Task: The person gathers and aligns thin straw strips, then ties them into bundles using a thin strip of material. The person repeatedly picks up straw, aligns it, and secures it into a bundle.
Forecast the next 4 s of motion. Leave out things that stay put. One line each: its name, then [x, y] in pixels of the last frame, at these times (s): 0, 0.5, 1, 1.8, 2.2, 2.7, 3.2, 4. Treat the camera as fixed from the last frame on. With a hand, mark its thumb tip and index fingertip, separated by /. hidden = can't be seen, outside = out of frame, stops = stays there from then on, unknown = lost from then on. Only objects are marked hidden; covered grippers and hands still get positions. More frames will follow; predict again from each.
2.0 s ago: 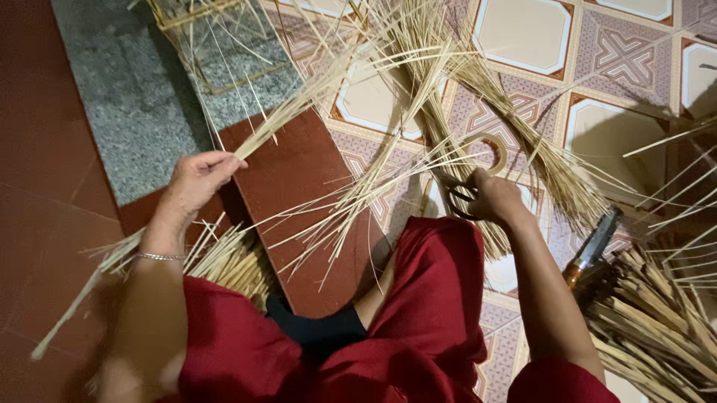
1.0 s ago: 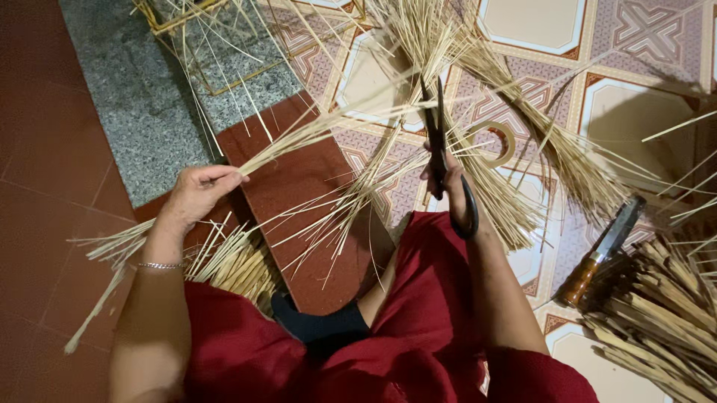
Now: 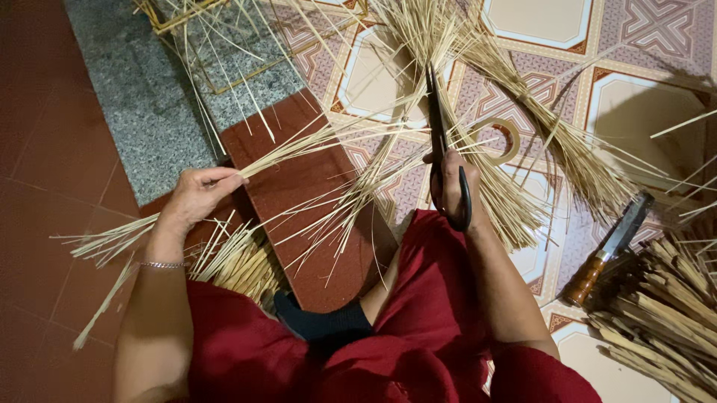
black scissors: [441, 148] [438, 144] [442, 149] [481, 170] [490, 220] stops
loose bunch of thin straw strips: [255, 168] [251, 173] [248, 171] [201, 163] [251, 166] [245, 163] [229, 166] [219, 168]
small tied straw bundle: [387, 143] [387, 143] [387, 143] [387, 143] [387, 143] [387, 143] [397, 128] [316, 132]
left hand: [238, 182]/[241, 178] [236, 186]/[240, 180] [226, 184]/[230, 179] [208, 170]/[213, 171] [260, 164]/[262, 164] [255, 168]/[254, 169] [239, 169]/[238, 166] [220, 175]/[221, 175]
right hand: [445, 159]/[431, 157] [452, 151]/[426, 146] [451, 147]/[424, 151] [482, 185]/[493, 164] [492, 246]/[506, 227] [424, 180]/[426, 195] [391, 126]/[392, 131] [307, 137]/[315, 141]

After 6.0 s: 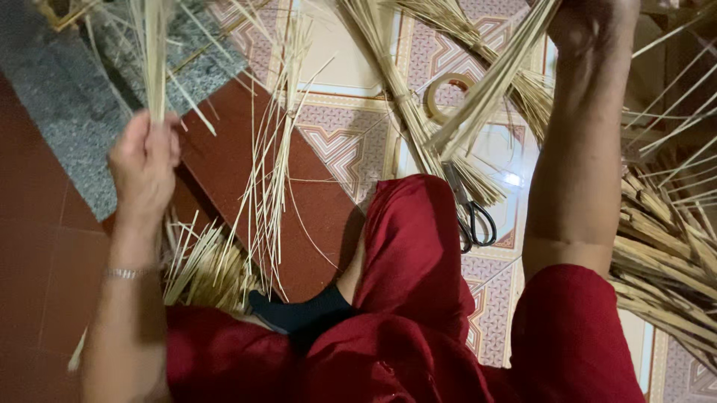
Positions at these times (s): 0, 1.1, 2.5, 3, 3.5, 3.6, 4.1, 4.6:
loose bunch of thin straw strips: [156, 106] [273, 109] [266, 58] [229, 70] [236, 76] [244, 76] [269, 83] [286, 81]
straight bunch of straw strips: [521, 50] [340, 103] [330, 94] [384, 70] [427, 50] [404, 91] [396, 104] [396, 104]
left hand: [166, 122]/[181, 124] [269, 50]/[277, 59] [274, 55]/[283, 51] [233, 64]/[246, 59] [242, 74]/[256, 72] [246, 73]/[261, 73] [271, 81]/[284, 83] [287, 80]/[300, 84]
right hand: outside [347, 68]/[338, 49] [325, 116]/[326, 93] outside [433, 83]/[432, 85] [416, 107]/[414, 104] [475, 108]/[498, 97] [412, 123]/[402, 120]

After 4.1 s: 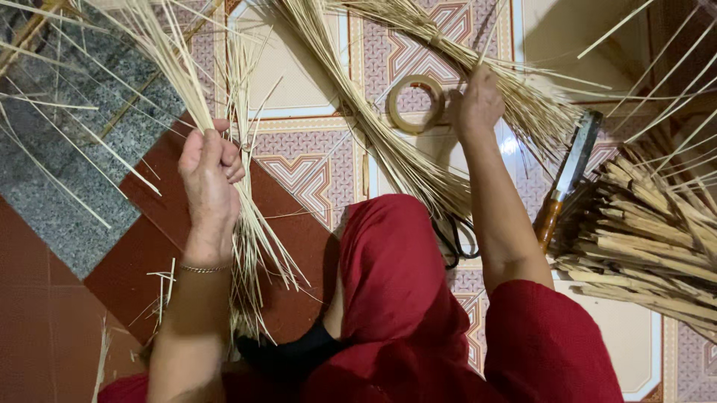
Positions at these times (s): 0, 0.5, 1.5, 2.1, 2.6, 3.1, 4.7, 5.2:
loose bunch of thin straw strips: [208, 129] [226, 123] [221, 140] [202, 149] [157, 151] [191, 192] [227, 149] hidden
thick straw bundle: [454, 54] [454, 54] [479, 23] outside [359, 22] [184, 271] [212, 261] [195, 305]
thin brown tying strip: hidden hidden outside outside hidden hidden hidden [297, 144]
left hand: [209, 128]/[226, 124] [227, 122]/[244, 120] [225, 141]/[242, 137] [207, 154]/[225, 148] [159, 150]/[177, 138] [145, 136]/[167, 149] [285, 110]/[288, 113] unknown
right hand: [452, 92]/[475, 76] [385, 123]/[374, 121] [488, 37]/[523, 8] [488, 18]/[497, 17] outside [224, 143]/[234, 120] [271, 193]/[268, 178] [287, 189]/[277, 174]

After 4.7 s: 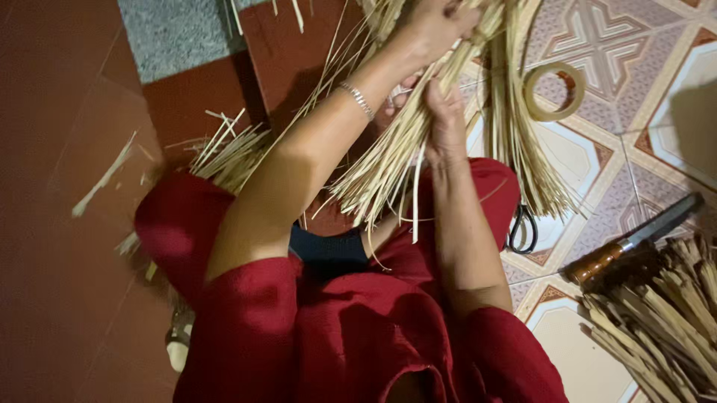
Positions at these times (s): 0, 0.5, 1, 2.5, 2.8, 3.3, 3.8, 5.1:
thick straw bundle: [454, 67] [462, 79] [455, 65] [435, 56] [439, 66] [433, 72] [419, 17] [396, 53]
thin brown tying strip: hidden [487, 46] hidden [443, 50] [449, 60] [447, 71] [428, 45] [409, 55]
right hand: [431, 77]/[426, 65] [443, 83]/[436, 68] [430, 79]/[433, 62] [437, 106]/[438, 95] [472, 68]/[479, 51] [469, 78]/[471, 74] [447, 73]/[433, 87] [423, 54]/[424, 49]

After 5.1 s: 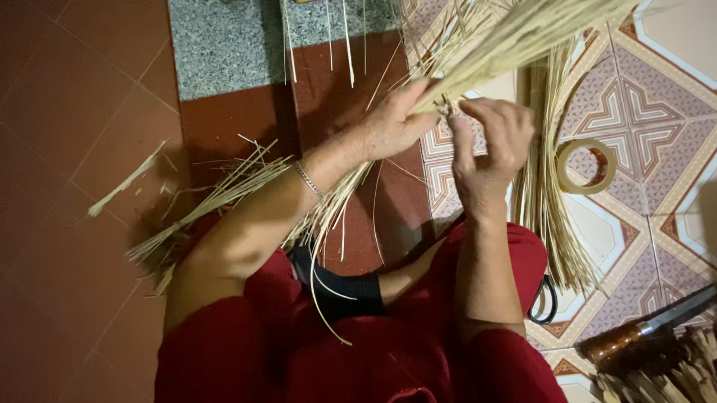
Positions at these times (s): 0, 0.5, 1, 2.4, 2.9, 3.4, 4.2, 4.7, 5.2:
thick straw bundle: [431, 101] [433, 108] [440, 112] [452, 120] [452, 134] [460, 172] [450, 137] [438, 115] [429, 104]
thin brown tying strip: [446, 107] [451, 113] [456, 110] [457, 129] [457, 138] [475, 184] [448, 138] [441, 115] [440, 105]
left hand: [435, 115]/[439, 97] [429, 122]/[437, 81] [440, 117]/[439, 128] [439, 126]/[437, 122] [446, 127]/[445, 127] [457, 168]/[444, 166] [437, 133]/[436, 134] [435, 117]/[430, 112] [429, 108]/[423, 105]
right hand: [460, 108]/[461, 104] [468, 129]/[461, 147] [487, 130]/[479, 137] [469, 124]/[468, 122] [491, 143]/[484, 133] [506, 155]/[493, 142] [479, 135]/[479, 121] [504, 106]/[483, 108] [456, 113]/[463, 112]

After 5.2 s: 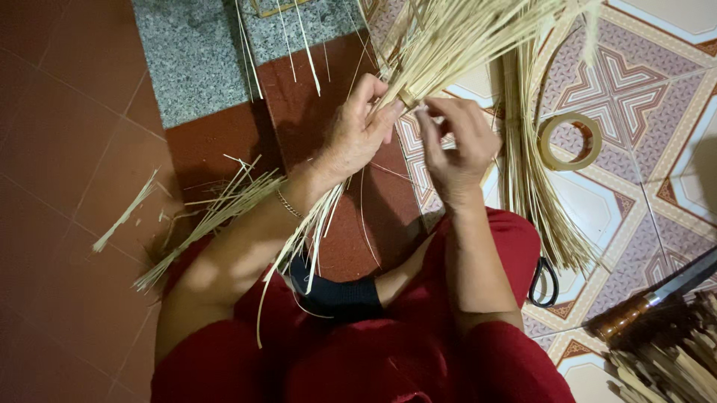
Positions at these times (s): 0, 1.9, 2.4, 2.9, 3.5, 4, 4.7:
thick straw bundle: [398, 98] hidden hidden [182, 112] [303, 87] [329, 110] [227, 73]
single flat straw strip: hidden [420, 244] [513, 211] [620, 211] hidden hidden hidden
right hand: [423, 105]/[430, 104] [389, 206]/[384, 218] [502, 200]/[495, 203] [612, 172]/[601, 168] [645, 18]/[615, 26] unknown

